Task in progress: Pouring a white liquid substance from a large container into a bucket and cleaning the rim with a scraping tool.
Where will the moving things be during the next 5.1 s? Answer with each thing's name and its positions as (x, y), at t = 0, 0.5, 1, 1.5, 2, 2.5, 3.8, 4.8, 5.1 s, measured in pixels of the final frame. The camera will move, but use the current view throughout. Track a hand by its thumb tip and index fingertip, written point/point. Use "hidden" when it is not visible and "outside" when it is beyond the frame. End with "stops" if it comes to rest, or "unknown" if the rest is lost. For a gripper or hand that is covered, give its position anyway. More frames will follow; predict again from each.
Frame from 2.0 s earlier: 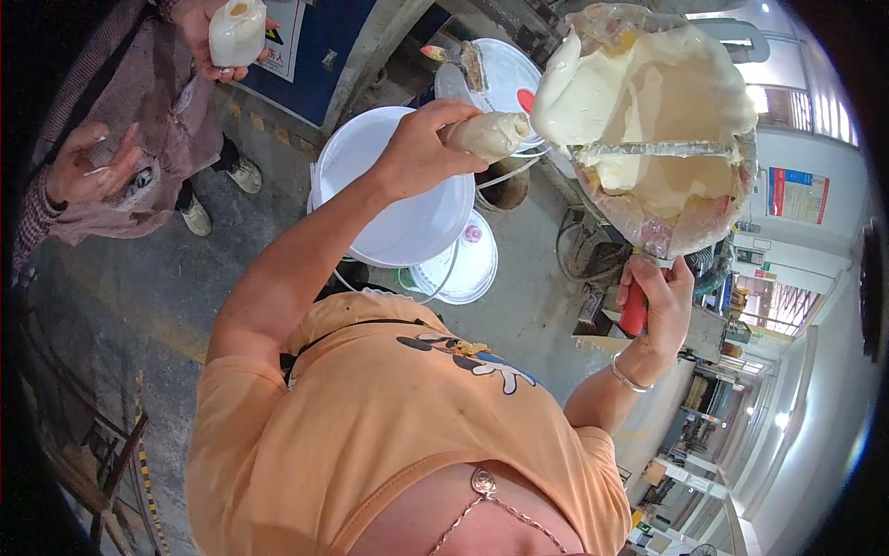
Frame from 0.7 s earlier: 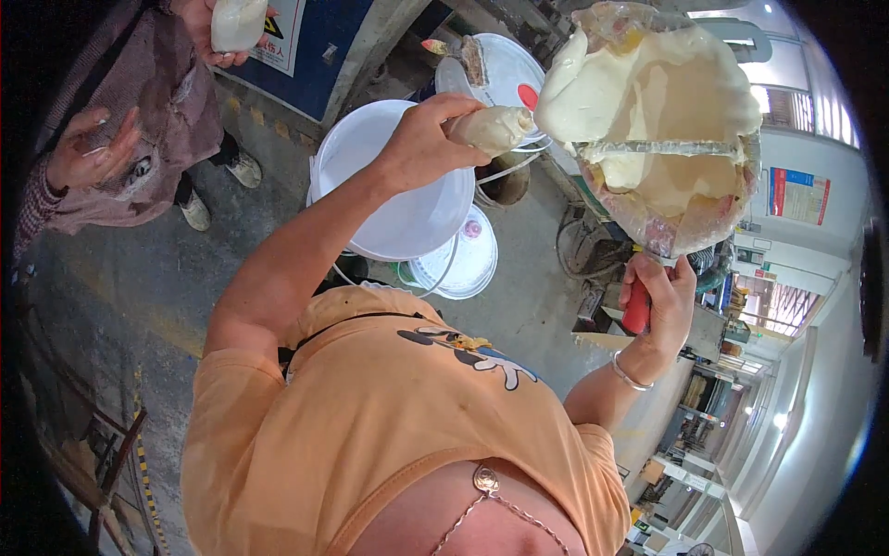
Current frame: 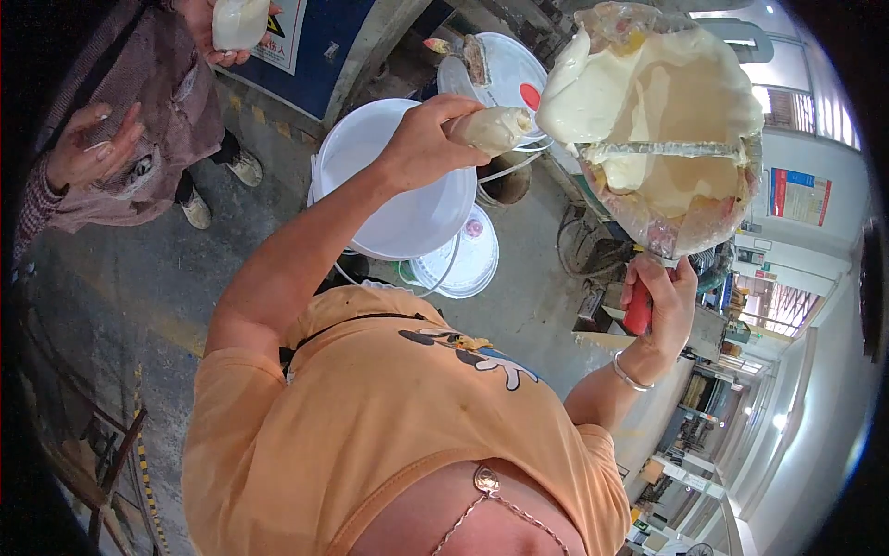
small plastic glue bottle: (488, 131) (489, 131) (478, 130) (441, 116) (385, 153) (383, 85) (380, 80) (399, 159) (399, 154)
large glue-crusted scoop with red handle: (661, 145) (659, 145) (651, 142) (607, 138) (543, 141) (489, 157) (502, 166) (538, 166) (536, 165)
left hand: (483, 160)/(485, 111) (482, 158)/(486, 113) (474, 164)/(475, 113) (443, 148)/(441, 92) (384, 180)/(382, 130) (377, 119)/(373, 68) (366, 102)/(369, 55) (402, 188)/(394, 138) (401, 186)/(393, 137)
right hand: (641, 257)/(646, 254) (640, 257)/(644, 253) (634, 257)/(638, 250) (596, 246)/(590, 241) (547, 235)/(538, 239) (496, 248)/(489, 247) (513, 266)/(502, 268) (542, 252)/(531, 256) (541, 248)/(527, 250)

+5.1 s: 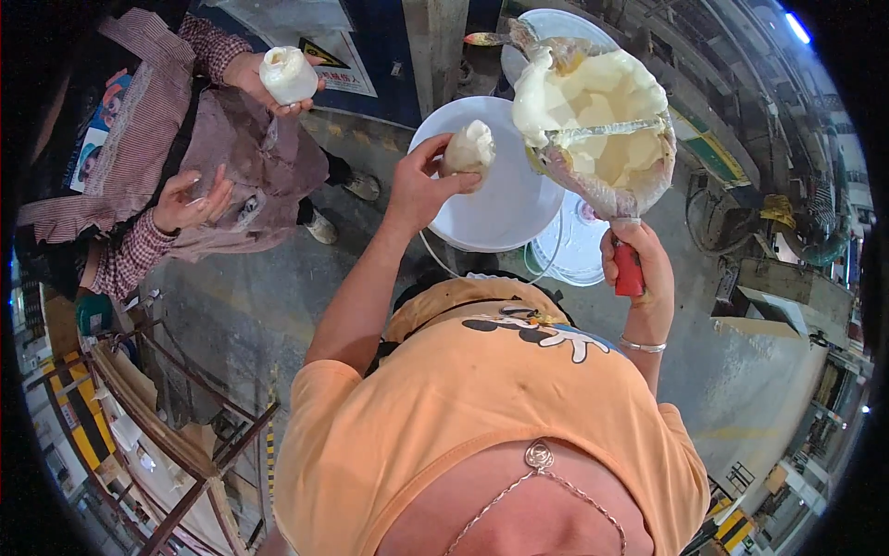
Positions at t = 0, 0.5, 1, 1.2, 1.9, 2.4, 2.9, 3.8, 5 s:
small plastic glue bottle: (468, 153) (459, 156) (465, 150) (469, 150) (476, 154) (478, 153) (477, 156) (482, 164) (483, 172)
large glue-crusted scoop with red handle: (599, 133) (605, 114) (603, 100) stops
left hand: (476, 181)/(459, 138) (467, 178)/(447, 136) (475, 175)/(455, 137) (479, 173)/(461, 137) (485, 180)/(465, 137) (488, 181)/(468, 137) (487, 183)/(466, 139) (489, 191)/(473, 135) (492, 205)/(479, 143)
right hand: (622, 222)/(611, 226) (614, 178)/(599, 181) (609, 152)/(597, 157) (603, 146)/(592, 151) stops

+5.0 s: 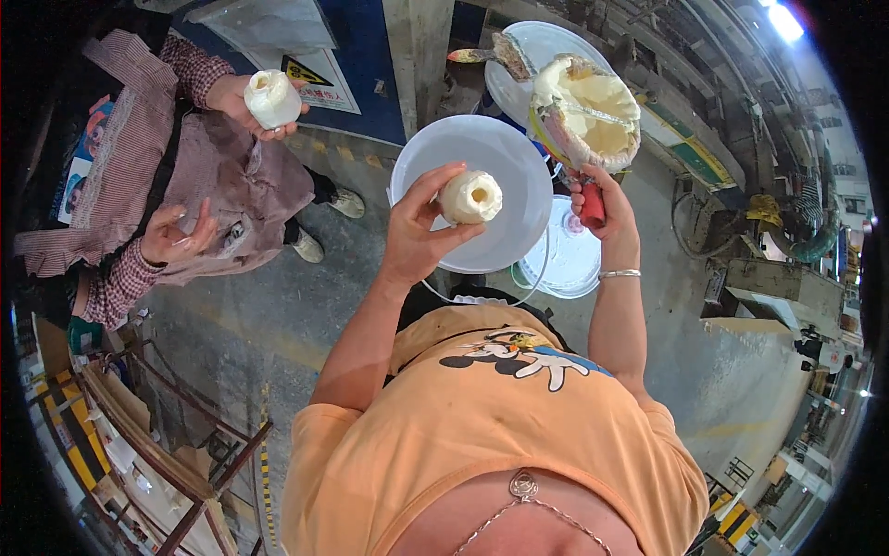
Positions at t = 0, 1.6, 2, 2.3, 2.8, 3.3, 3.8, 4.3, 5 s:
small plastic glue bottle: (469, 197) (460, 178) (463, 181) (465, 184) (463, 186) (463, 166) (477, 159) (480, 165) (472, 167)
left hand: (480, 230)/(465, 168) (469, 207)/(454, 158) (472, 218)/(454, 148) (473, 219)/(458, 155) (471, 208)/(451, 160) (472, 193)/(450, 155) (485, 188)/(467, 151) (486, 193)/(468, 156) (474, 197)/(457, 159)
right hand: (585, 165)/(573, 173) (584, 164)/(574, 173) (585, 163)/(571, 171) (585, 163)/(571, 171) (589, 162)/(582, 170) (608, 195)/(605, 199) (615, 213)/(616, 213) stops

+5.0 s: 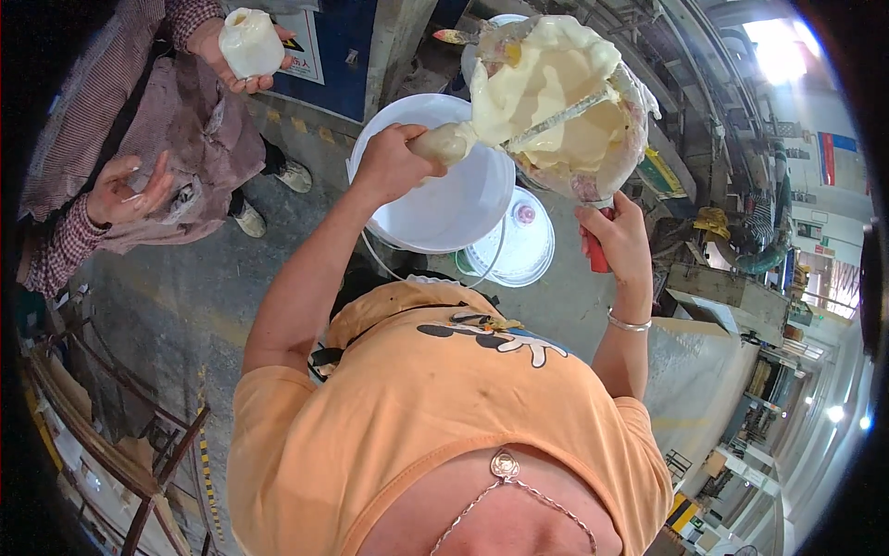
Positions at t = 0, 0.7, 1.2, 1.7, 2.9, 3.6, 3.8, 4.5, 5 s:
small plastic glue bottle: (442, 145) (434, 148) (428, 153) (426, 172) (431, 177) (450, 178) (452, 174) (421, 164) (415, 166)
large glue-crusted scoop with red handle: (561, 113) (552, 115) (548, 119) (549, 127) (552, 133) (550, 131) (546, 132) (541, 136) (536, 138)
left hand: (440, 175)/(426, 136) (429, 176)/(417, 137) (424, 180)/(416, 139) (422, 199)/(416, 158) (428, 206)/(420, 162) (447, 206)/(438, 171) (448, 203)/(441, 163) (414, 191)/(408, 148) (405, 192)/(403, 150)
right hand: (580, 211)/(581, 203) (575, 211)/(575, 201) (574, 214)/(574, 206) (571, 221)/(571, 218) (571, 226)/(572, 223) (569, 222)/(570, 220) (567, 223)/(569, 222) (568, 231)/(573, 229) (568, 236)/(571, 230)

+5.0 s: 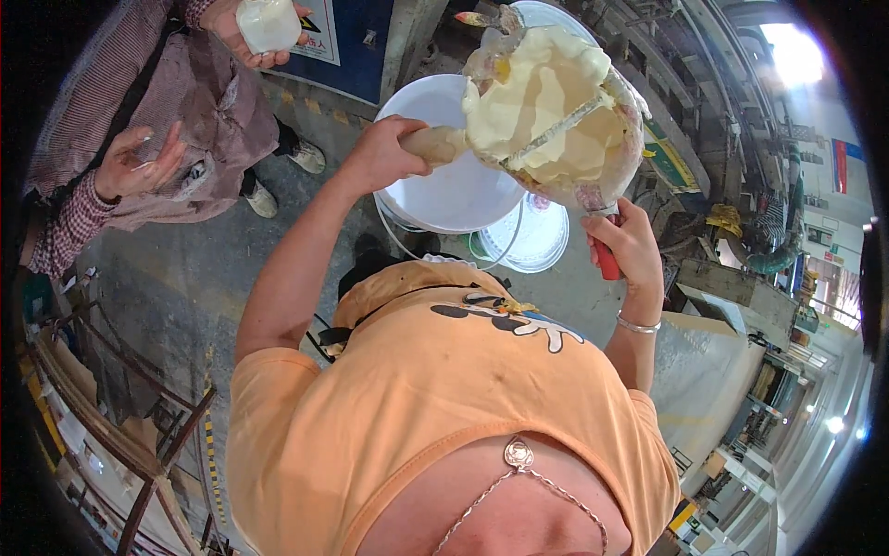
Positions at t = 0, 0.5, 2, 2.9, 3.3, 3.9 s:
small plastic glue bottle: (432, 146) (431, 144) (437, 163) (416, 155) (425, 151) (420, 147)
large glue-crusted scoop with red handle: (556, 121) (554, 122) (544, 137) (547, 133) (545, 137) (541, 138)
left hand: (422, 171)/(420, 130) (420, 170)/(420, 128) (422, 187)/(425, 147) (416, 181)/(412, 140) (420, 178)/(417, 141) (415, 172)/(411, 134)

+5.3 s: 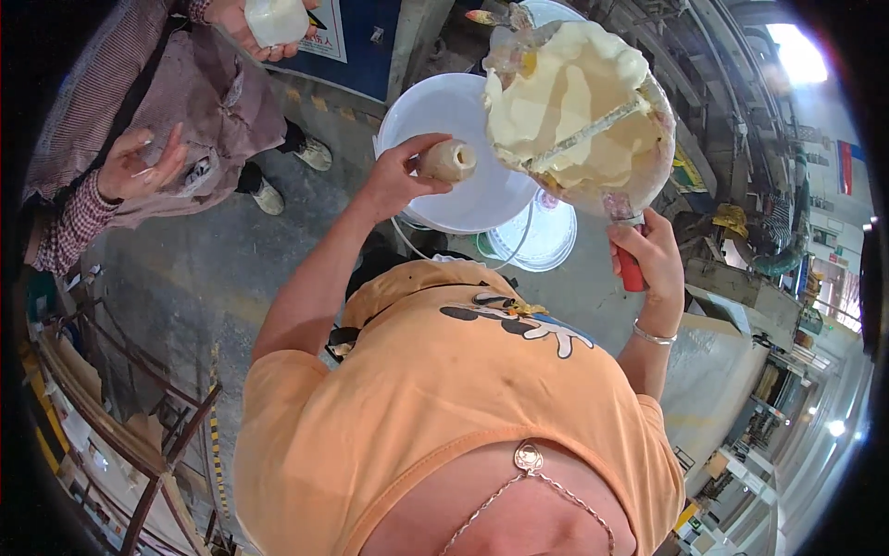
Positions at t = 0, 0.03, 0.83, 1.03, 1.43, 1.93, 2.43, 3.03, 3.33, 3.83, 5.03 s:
small plastic glue bottle: (446, 161) (447, 161) (462, 154) (469, 144) (476, 131) (464, 120) (488, 148) (470, 131) (476, 132) (467, 120) (463, 162)
large glue-crusted scoop with red handle: (581, 122) (582, 123) (597, 114) (603, 116) (604, 126) (600, 132) (610, 130) (607, 133) (601, 137) (596, 139) (585, 128)
left hand: (447, 189)/(450, 138) (449, 188)/(451, 138) (460, 184)/(456, 141) (466, 174)/(461, 133) (470, 162)/(469, 115) (460, 155)/(460, 106) (483, 178)/(486, 130) (460, 161)/(463, 118) (468, 160)/(476, 114) (454, 152)/(463, 99) (452, 187)/(464, 148)
right hand: (611, 229)/(613, 223) (613, 230)/(614, 224) (626, 224)/(629, 220) (632, 224)/(632, 222) (635, 230)/(634, 227) (631, 235)/(631, 231) (638, 238)/(635, 233) (635, 238)/(632, 236) (634, 241)/(631, 239) (628, 240)/(626, 238) (618, 221)/(615, 222)

